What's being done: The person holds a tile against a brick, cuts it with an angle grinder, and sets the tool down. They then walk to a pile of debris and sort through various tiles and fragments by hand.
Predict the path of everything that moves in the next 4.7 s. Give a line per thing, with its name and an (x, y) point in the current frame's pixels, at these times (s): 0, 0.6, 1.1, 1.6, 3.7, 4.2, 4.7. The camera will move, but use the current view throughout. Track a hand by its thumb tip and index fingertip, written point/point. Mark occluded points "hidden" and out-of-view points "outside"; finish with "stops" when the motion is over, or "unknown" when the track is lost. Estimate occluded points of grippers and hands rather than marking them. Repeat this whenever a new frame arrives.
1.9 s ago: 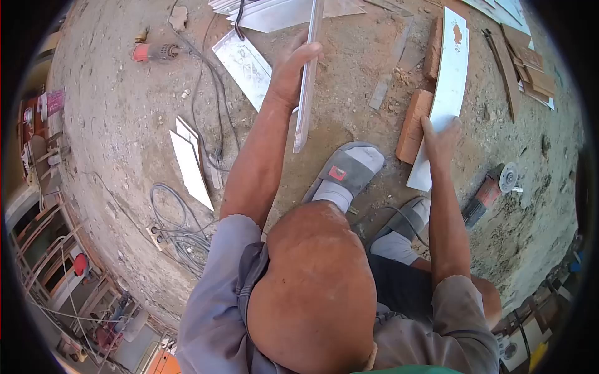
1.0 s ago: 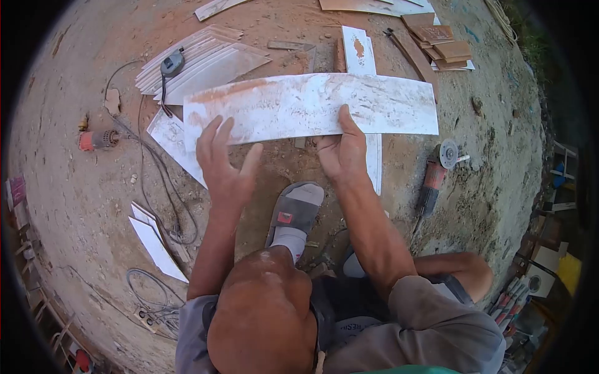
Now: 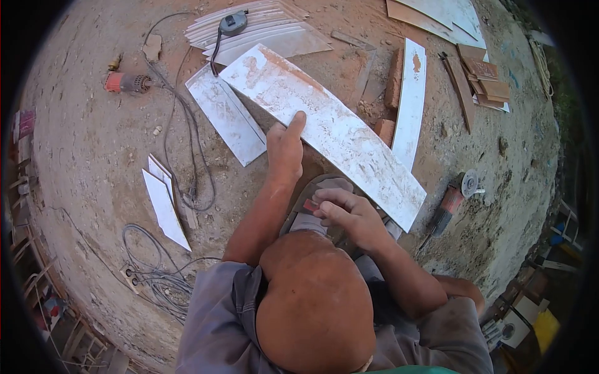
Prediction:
wide dusty white tile: (328, 128) (312, 131) (346, 134) (385, 126) hidden hidden hidden
narrow white tile with brown spot: (409, 126) (410, 123) (412, 123) (431, 122) hidden hidden hidden
left hand: (303, 114)/(309, 118) (281, 107)/(291, 108) (335, 101)/(338, 105) (392, 92)/(392, 99) unknown
right hand: (333, 195)/(324, 188) (385, 148)/(421, 142) (393, 151)/(417, 144) (412, 158)/(435, 152) unknown

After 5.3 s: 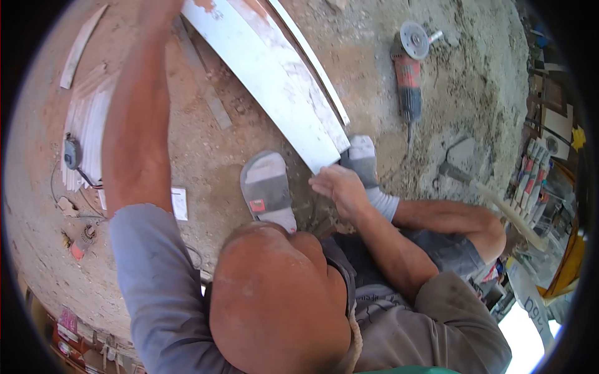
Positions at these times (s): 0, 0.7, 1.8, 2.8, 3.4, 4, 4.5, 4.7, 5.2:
narrow white tile with brown spot: (260, 75) (254, 65) (269, 91) (311, 104) (309, 106) (286, 90) (267, 78) (261, 73) (260, 67)
left hand: outside outside (270, 107)/(252, 87) (284, 116)/(273, 114) (275, 110)/(264, 110) (278, 115)/(264, 110) (242, 65)/(238, 57) (207, 21)/(202, 19) outside
right hand: (321, 172)/(318, 172) (329, 165)/(318, 166) (326, 171)/(317, 169) (315, 168)/(314, 161) (325, 165)/(320, 159) (323, 163)/(318, 159) (322, 168)/(320, 164) (325, 170)/(320, 162) (331, 169)/(319, 170)

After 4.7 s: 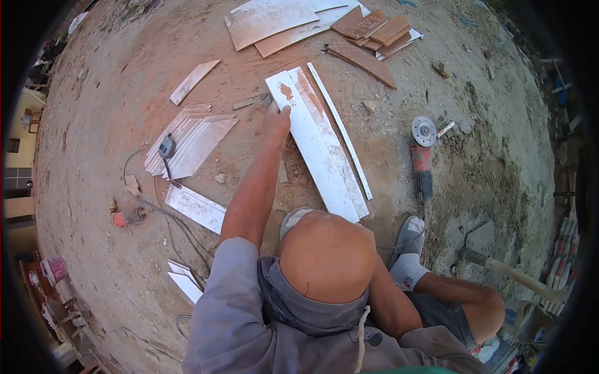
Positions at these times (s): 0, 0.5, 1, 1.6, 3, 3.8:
narrow white tile with brown spot: (312, 145) (312, 143) (317, 150) (320, 154) (312, 150) (317, 151)
left hand: (287, 106)/(284, 103) (268, 78)/(266, 82) (274, 75)/(269, 74) (277, 77)/(267, 74) (309, 171)/(304, 163) (277, 135)/(272, 136)
right hand: (346, 227)/(344, 224) (350, 227)/(342, 229) (346, 227)/(338, 230) (346, 226)/(338, 229) (351, 229)/(355, 236) (421, 171)/(430, 164)

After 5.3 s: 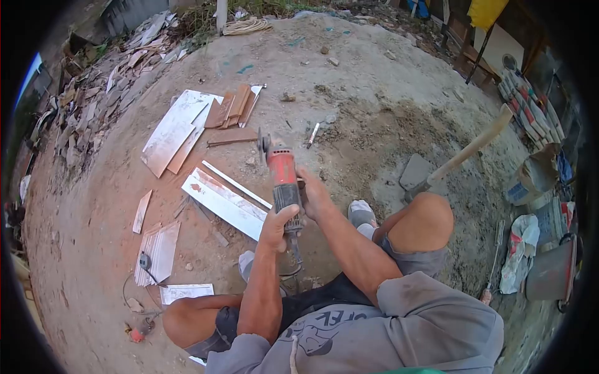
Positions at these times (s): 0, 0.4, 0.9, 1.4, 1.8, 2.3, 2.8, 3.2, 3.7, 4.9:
narrow white tile with brown spot: (223, 207) (223, 207) (223, 207) (223, 207) (229, 213) (233, 213) stops
red and black angle grinder: (284, 180) (281, 186) (288, 190) (288, 194) (302, 201) (299, 207) (310, 228) (314, 230) (314, 232) (302, 225)
left hand: (297, 206)/(299, 203) (284, 217)/(295, 210) (294, 219)/(304, 215) (307, 224)/(300, 214) (232, 217)/(232, 226) (227, 213)/(230, 223) stops
right hand: (300, 166)/(288, 172) (297, 170)/(272, 178) (301, 173)/(279, 185) (283, 194)/(285, 193) (297, 204)/(299, 201) (297, 211)/(299, 203) (311, 238)/(317, 221) (317, 240)/(321, 224) (320, 242)/(323, 226) (309, 236)/(312, 219)

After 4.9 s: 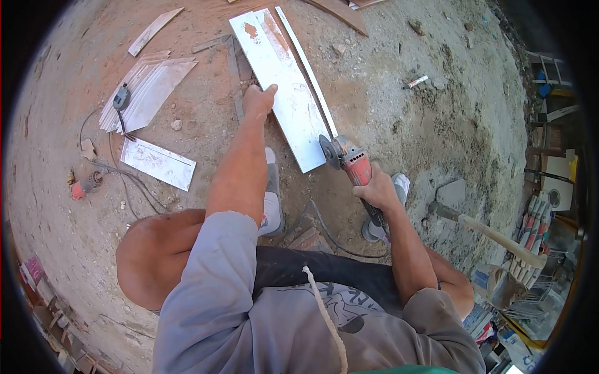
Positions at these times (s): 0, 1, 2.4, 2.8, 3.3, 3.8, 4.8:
narrow white tile with brown spot: (281, 91) (274, 83) (273, 80) (274, 79) (230, 109) (199, 101) (210, 124)
red and black angle grinder: (359, 173) (326, 97) (283, 12) (364, 83) (384, 112) (381, 113) (370, 113)
left hand: (274, 87)/(263, 92) (275, 88)/(262, 93) (275, 89)/(262, 94) (294, 90)/(249, 80) (247, 101)/(204, 102) (212, 103)/(178, 94) (246, 105)/(227, 101)
right hand: (358, 190)/(370, 171) (322, 112)/(337, 96) (277, 19)/(286, 17) (353, 86)/(359, 78) (377, 115)/(379, 110) (372, 116)/(374, 111) (365, 112)/(365, 111)

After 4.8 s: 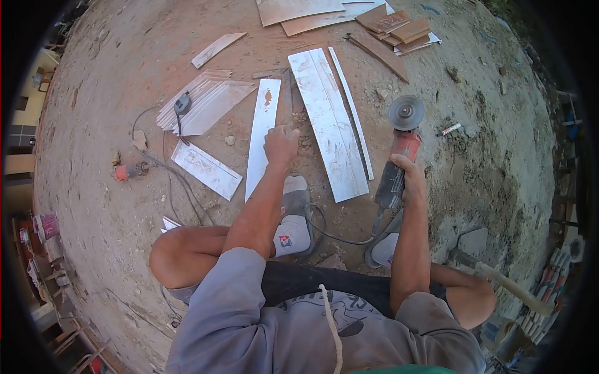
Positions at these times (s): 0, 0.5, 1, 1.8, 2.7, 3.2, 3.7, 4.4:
wide dusty white tile: (329, 122) (331, 122) (339, 118) (343, 121) (348, 120) (349, 117) (353, 113) (353, 113)
red and black angle grinder: (401, 157) (410, 160) (417, 158) (416, 157) (419, 162) (420, 162) (417, 147) (416, 125)
left hand: (295, 135)/(279, 129) (315, 122)/(313, 129) (328, 112)/(319, 112) (337, 168)/(323, 166) (341, 168)/(330, 176) (343, 168)/(332, 177) (376, 149)/(377, 168) (410, 176)/(385, 154)
right hand: (396, 155)/(397, 155) (405, 160)/(404, 158) (415, 157)/(411, 160) (412, 154)/(410, 154) (414, 162)/(413, 161) (417, 163)/(414, 162) (418, 147)/(402, 148) (392, 132)/(403, 135)

